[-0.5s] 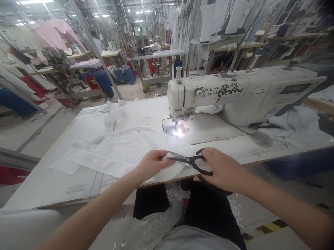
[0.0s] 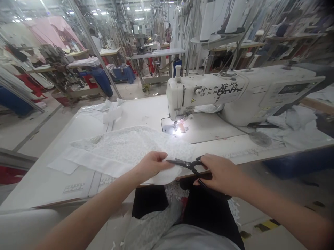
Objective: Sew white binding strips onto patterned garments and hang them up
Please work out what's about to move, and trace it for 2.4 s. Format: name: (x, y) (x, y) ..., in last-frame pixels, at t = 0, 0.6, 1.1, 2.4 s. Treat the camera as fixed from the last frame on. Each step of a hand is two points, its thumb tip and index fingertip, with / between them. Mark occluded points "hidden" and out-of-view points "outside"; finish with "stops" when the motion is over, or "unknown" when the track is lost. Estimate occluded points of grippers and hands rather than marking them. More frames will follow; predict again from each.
black scissors: (191, 166) (213, 145) (222, 132) (222, 132)
white patterned garment: (125, 150) (129, 148) (128, 150) (132, 184)
left hand: (175, 164)/(170, 168) (163, 170)/(171, 160) (167, 166)/(171, 154) (170, 174)/(176, 164)
right hand: (195, 180)/(206, 173) (212, 152)/(221, 152) (177, 164)/(178, 169) (176, 185)/(176, 185)

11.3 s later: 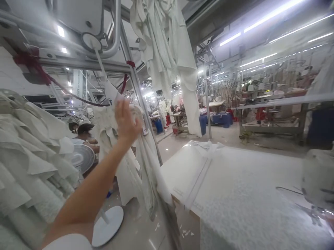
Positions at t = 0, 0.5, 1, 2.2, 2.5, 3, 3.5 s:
white patterned garment: (250, 215) (247, 185) (258, 202) stops
left hand: (139, 117)/(135, 103) outside outside outside outside unknown

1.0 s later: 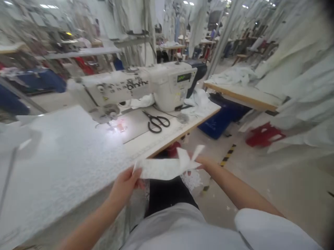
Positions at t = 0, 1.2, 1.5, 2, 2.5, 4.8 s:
white patterned garment: (63, 167) (63, 167) (63, 167) (63, 167) (63, 167) (83, 160)
white binding strip: (166, 168) (171, 175) (177, 175) (168, 174) (127, 189) (124, 168)
left hand: (143, 168)/(144, 175) (146, 185)/(147, 187) (161, 173)/(161, 170) (166, 177)/(161, 179) (120, 163)/(129, 165) (113, 144)/(115, 140)
right hand: (182, 157)/(181, 166) (197, 164)/(198, 165) (195, 168)/(196, 171) (172, 163)/(164, 174) (127, 203)/(128, 207) (133, 195)/(134, 202)

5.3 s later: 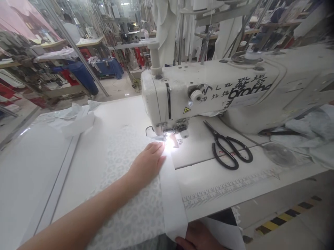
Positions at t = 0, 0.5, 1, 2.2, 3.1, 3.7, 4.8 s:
white patterned garment: (128, 170) (126, 175) (121, 186) (126, 170) (120, 174) (119, 175) (121, 191)
white binding strip: (172, 193) (176, 202) (172, 195) (176, 201) (169, 190) (170, 181) (179, 207)
left hand: (164, 156)/(167, 147) (170, 178)/(170, 165) (165, 157)/(167, 146) (168, 179)/(168, 162) (162, 155)/(163, 145) (170, 221)/(180, 188) outside
right hand: (178, 239)/(175, 244) (183, 249)/outside (186, 240)/outside outside/(186, 249) (178, 187)/(174, 196) (205, 241)/(189, 237) outside

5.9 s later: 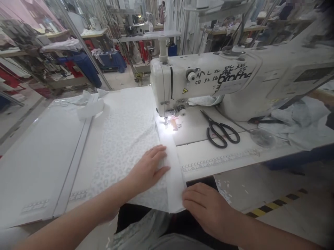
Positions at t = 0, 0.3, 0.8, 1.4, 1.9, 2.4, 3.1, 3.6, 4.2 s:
white patterned garment: (128, 146) (129, 141) (128, 131) (124, 116) (124, 111) (136, 162) (141, 164) stops
white binding strip: (173, 167) (169, 151) (163, 131) (157, 115) (157, 118) (131, 134) (126, 136) (126, 129) (124, 130)
left hand: (167, 166)/(168, 157) (162, 150)/(162, 142) (163, 152)/(168, 147) (161, 131)/(166, 128) (151, 118)/(153, 116) (136, 174)/(122, 184) (163, 144)/(168, 132) (161, 137)/(165, 126) (161, 136)/(165, 126)
right hand: (190, 204)/(183, 212) (181, 179)/(178, 185) (174, 146)/(172, 153) (171, 132)/(166, 131) (174, 130)/(170, 131) (173, 138)/(169, 127) (173, 140)/(168, 136) (172, 139)/(167, 128) (192, 131)/(190, 129)

